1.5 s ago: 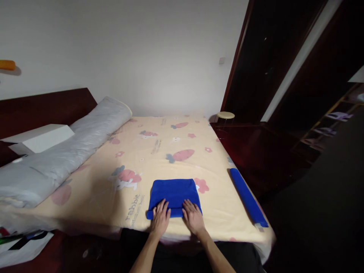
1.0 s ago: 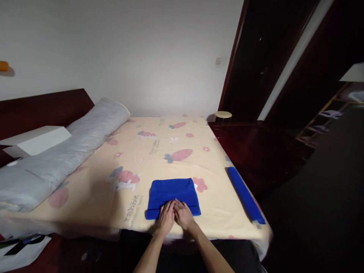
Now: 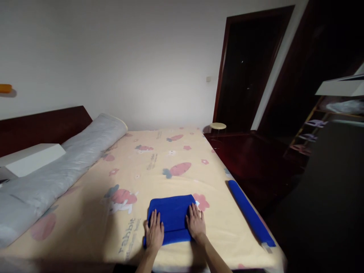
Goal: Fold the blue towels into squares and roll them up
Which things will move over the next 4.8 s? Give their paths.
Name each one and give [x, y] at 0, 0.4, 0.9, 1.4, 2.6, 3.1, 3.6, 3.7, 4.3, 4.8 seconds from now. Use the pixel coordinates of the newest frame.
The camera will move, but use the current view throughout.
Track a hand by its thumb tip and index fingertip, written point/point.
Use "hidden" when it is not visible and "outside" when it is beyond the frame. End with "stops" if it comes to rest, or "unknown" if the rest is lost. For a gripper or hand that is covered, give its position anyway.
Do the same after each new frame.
left hand: [159, 223]/[160, 212] [163, 219]/[164, 208] [166, 217]/[169, 208] [164, 213]/[167, 202] unknown
right hand: [188, 216]/[188, 206] [180, 214]/[179, 205] [172, 217]/[169, 207] [173, 212]/[171, 203] [180, 236]/[172, 231] unknown

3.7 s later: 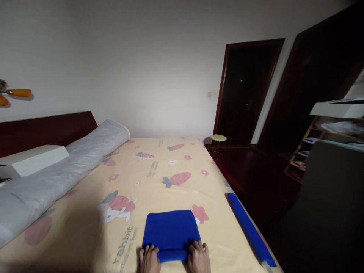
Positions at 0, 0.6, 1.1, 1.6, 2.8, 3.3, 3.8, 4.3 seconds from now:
left hand: [153, 257]/[159, 248] [164, 253]/[170, 244] [153, 250]/[154, 237] [168, 253]/[171, 240] [167, 247]/[172, 237] [165, 244]/[171, 229] [156, 237]/[158, 222] [158, 228]/[158, 216]
right hand: [193, 254]/[189, 253] [177, 255]/[172, 243] [191, 249]/[192, 234] [179, 251]/[176, 241] [171, 251]/[166, 240] [176, 242]/[173, 230] [184, 229]/[184, 218] [183, 222]/[185, 213]

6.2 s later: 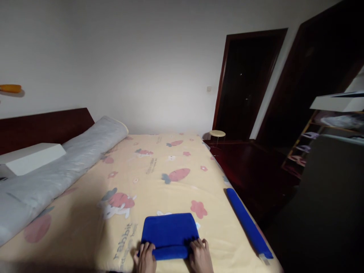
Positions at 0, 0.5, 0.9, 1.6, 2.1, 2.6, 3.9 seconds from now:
left hand: [147, 258]/[155, 246] [163, 247]/[169, 239] [158, 245]/[158, 237] [157, 244]/[158, 234] [166, 244]/[170, 236] [158, 239]/[162, 230] [160, 257]/[167, 242]
right hand: [195, 255]/[189, 251] [175, 253]/[168, 242] [186, 247]/[185, 234] [183, 244]/[182, 236] [173, 246]/[167, 238] [182, 238]/[177, 227] [188, 257]/[179, 243]

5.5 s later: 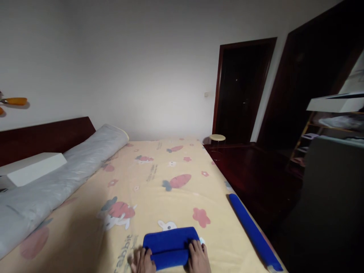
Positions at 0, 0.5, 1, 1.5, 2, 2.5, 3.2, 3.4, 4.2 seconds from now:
blue towel: [171, 248] [171, 249] [171, 247] [171, 249] [171, 245] [171, 240] [170, 242] [170, 242] [169, 249]
left hand: [147, 264]/[151, 251] [164, 257]/[165, 244] [160, 258]/[161, 241] outside/[158, 251] [149, 259]/[156, 248] [157, 246]/[160, 234] [149, 260]/[153, 237] [147, 260]/[152, 242] [157, 260]/[162, 240]
right hand: [192, 260]/[187, 245] [180, 257]/[174, 244] [183, 254]/[179, 239] [191, 262]/[186, 245] [191, 250]/[187, 242] [175, 251]/[171, 236] [196, 251]/[188, 233] [199, 251]/[190, 235] [181, 257]/[173, 236]

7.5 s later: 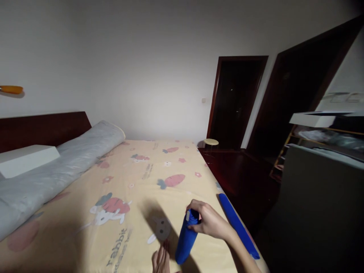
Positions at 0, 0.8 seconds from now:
blue towel: [187, 237] [222, 186]
right hand: [192, 228]/[187, 216] [231, 189]/[229, 184]

